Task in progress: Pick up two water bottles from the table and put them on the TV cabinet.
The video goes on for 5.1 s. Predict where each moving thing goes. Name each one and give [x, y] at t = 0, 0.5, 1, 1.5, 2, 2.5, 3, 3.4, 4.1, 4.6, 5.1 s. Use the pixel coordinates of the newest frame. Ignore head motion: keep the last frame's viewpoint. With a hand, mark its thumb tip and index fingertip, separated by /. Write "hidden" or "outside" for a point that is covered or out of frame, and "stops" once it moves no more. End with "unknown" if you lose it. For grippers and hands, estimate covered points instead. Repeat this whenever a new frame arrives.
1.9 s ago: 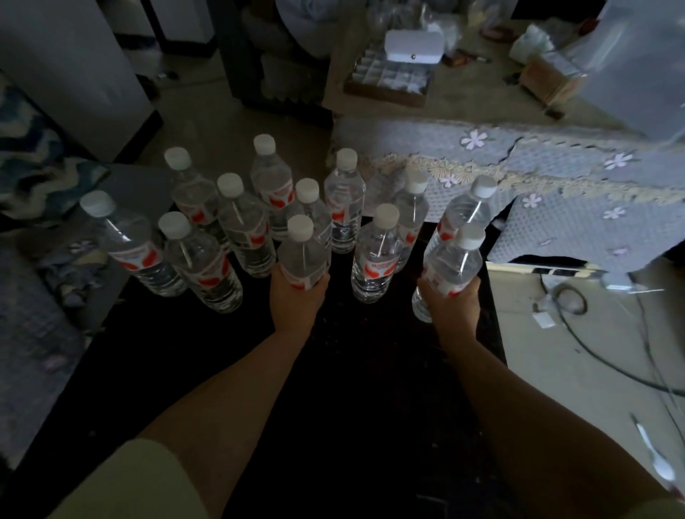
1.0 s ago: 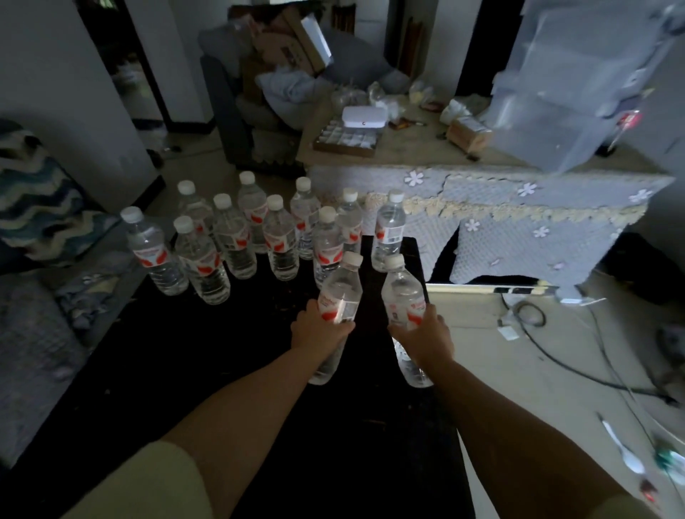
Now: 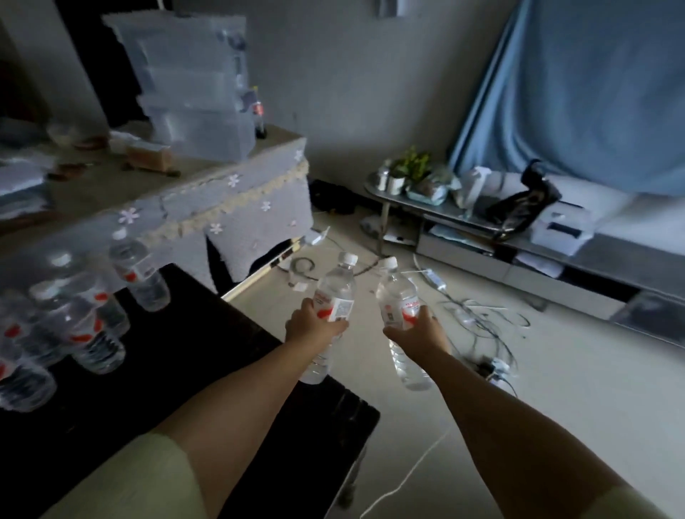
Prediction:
clear water bottle with red label: [331, 316] [557, 350] outside outside outside outside outside outside outside outside outside
clear water bottle with red label: [401, 319] [620, 386] outside outside outside outside outside outside outside outside outside
left hand: [350, 320]/[319, 308] [582, 368]/[533, 332] outside/[683, 391] outside outside outside outside outside outside outside outside
right hand: [385, 329]/[412, 311] [603, 384]/[643, 388] outside outside outside outside outside outside outside outside outside

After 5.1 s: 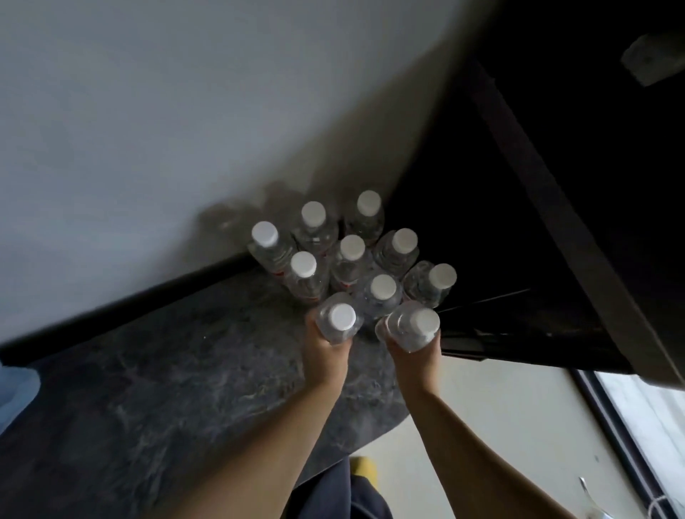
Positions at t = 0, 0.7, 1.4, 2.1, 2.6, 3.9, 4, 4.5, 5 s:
clear water bottle with red label: [336, 323] [332, 316] [330, 339] [330, 339] hidden hidden hidden hidden hidden
clear water bottle with red label: [409, 326] [403, 326] [392, 323] [392, 323] hidden hidden hidden hidden hidden
left hand: [355, 333]/[325, 314] [346, 341]/[304, 314] [340, 408]/[295, 337] outside outside unknown
right hand: [380, 329]/[414, 317] [384, 359]/[427, 326] [443, 417]/[461, 338] outside/[55, 423] outside unknown

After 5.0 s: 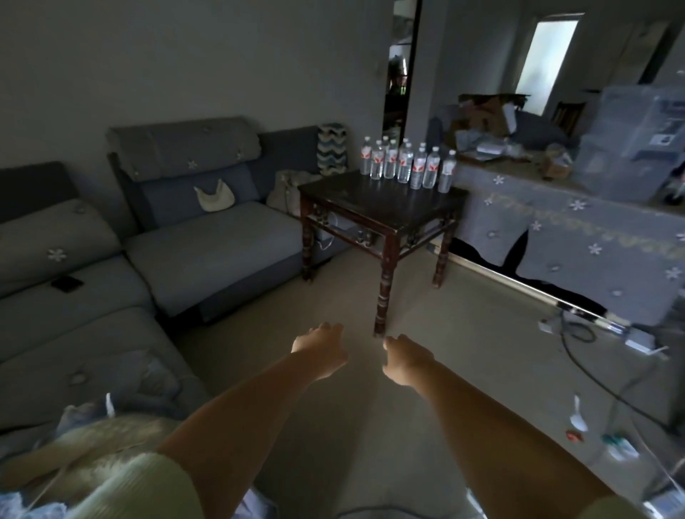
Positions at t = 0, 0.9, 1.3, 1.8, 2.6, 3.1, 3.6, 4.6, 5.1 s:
clear water bottle with red label: [418, 167] [418, 167] [418, 167] [418, 167] [418, 167] [418, 167] [420, 168] [400, 174] [388, 176]
clear water bottle with red label: [446, 172] [446, 172] [446, 172] [446, 172] [446, 172] [446, 172] [449, 170] [426, 180] [411, 181]
left hand: [346, 353]/[342, 328] [324, 236]/[320, 229] [339, 207]/[336, 200] [327, 184]/[323, 183] [366, 173]/[366, 172] [400, 177]/[402, 176] [423, 175]/[421, 168] [404, 179]/[402, 175] [391, 180]/[390, 179]
right hand: [388, 359]/[387, 343] [356, 243]/[356, 237] [366, 217]/[366, 214] [349, 194]/[352, 193] [385, 181]/[390, 181] [414, 182]/[420, 184] [438, 174]/[456, 176] [418, 183]/[430, 185] [404, 184]/[416, 187]

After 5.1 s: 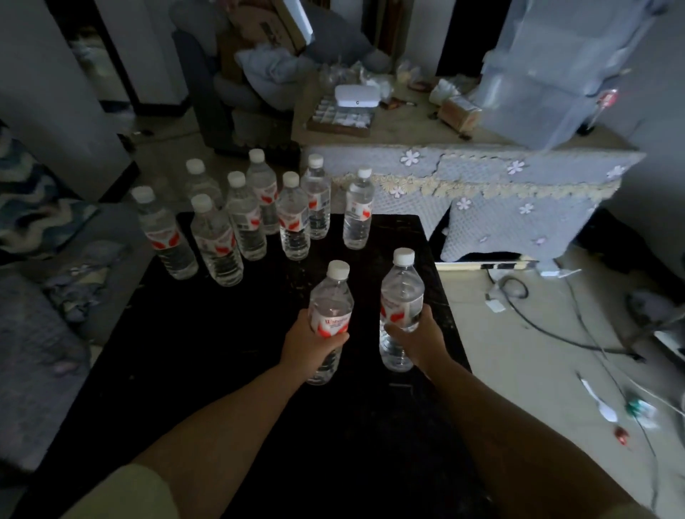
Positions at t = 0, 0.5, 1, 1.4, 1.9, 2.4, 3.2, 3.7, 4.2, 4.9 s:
clear water bottle with red label: [329, 321] [386, 356] outside outside hidden hidden hidden hidden hidden hidden
clear water bottle with red label: [400, 309] [485, 395] outside hidden hidden hidden hidden hidden hidden hidden
left hand: [348, 335]/[324, 313] [402, 382]/[384, 345] outside outside unknown
right hand: [385, 326]/[408, 309] [455, 402]/[494, 393] outside unknown

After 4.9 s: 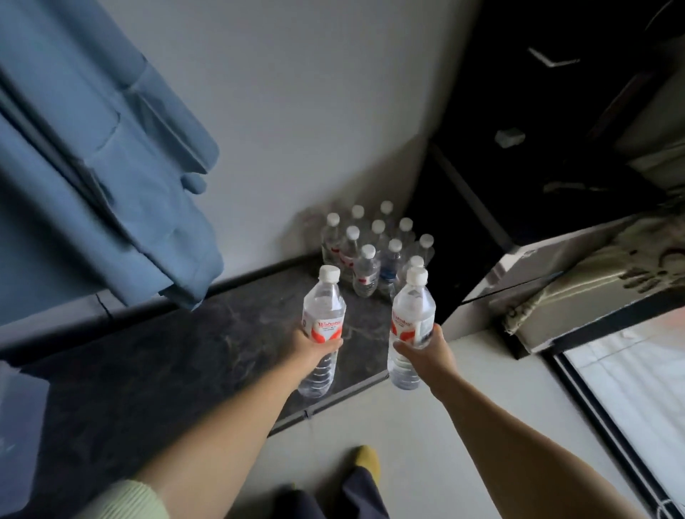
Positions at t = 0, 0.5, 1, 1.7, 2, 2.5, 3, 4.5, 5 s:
clear water bottle with red label: [322, 330] [334, 292] [340, 278] [340, 265] [345, 274] [345, 274] hidden hidden hidden
clear water bottle with red label: [410, 327] [394, 302] [391, 295] [384, 288] [384, 288] [384, 288] hidden hidden hidden
left hand: [346, 340]/[321, 332] [349, 300]/[331, 293] [353, 286]/[337, 272] [349, 273]/[322, 255] [356, 228]/[336, 215] [321, 208]/[303, 183] [67, 349]/[30, 325] unknown
right hand: [390, 343]/[412, 329] [376, 304]/[399, 303] [377, 293]/[400, 298] [376, 289]/[400, 289] [389, 257]/[413, 241] [363, 221]/[360, 201] [162, 310]/[150, 283] unknown

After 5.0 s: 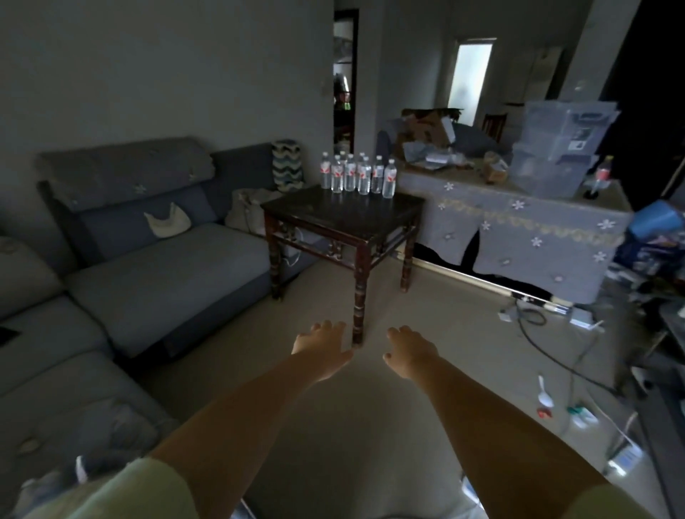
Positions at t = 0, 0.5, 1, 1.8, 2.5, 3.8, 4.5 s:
left hand: [352, 348]/[343, 323] [331, 269]/[322, 259] [327, 246]/[318, 239] [275, 209]/[273, 203] [279, 187]/[276, 183] [326, 180]/[322, 178] [327, 178]/[322, 177]
right hand: [384, 350]/[388, 331] [355, 272]/[358, 264] [345, 251]/[347, 244] [297, 215]/[300, 212] [296, 191]/[300, 190] [328, 181]/[340, 180] [330, 184]/[339, 183]

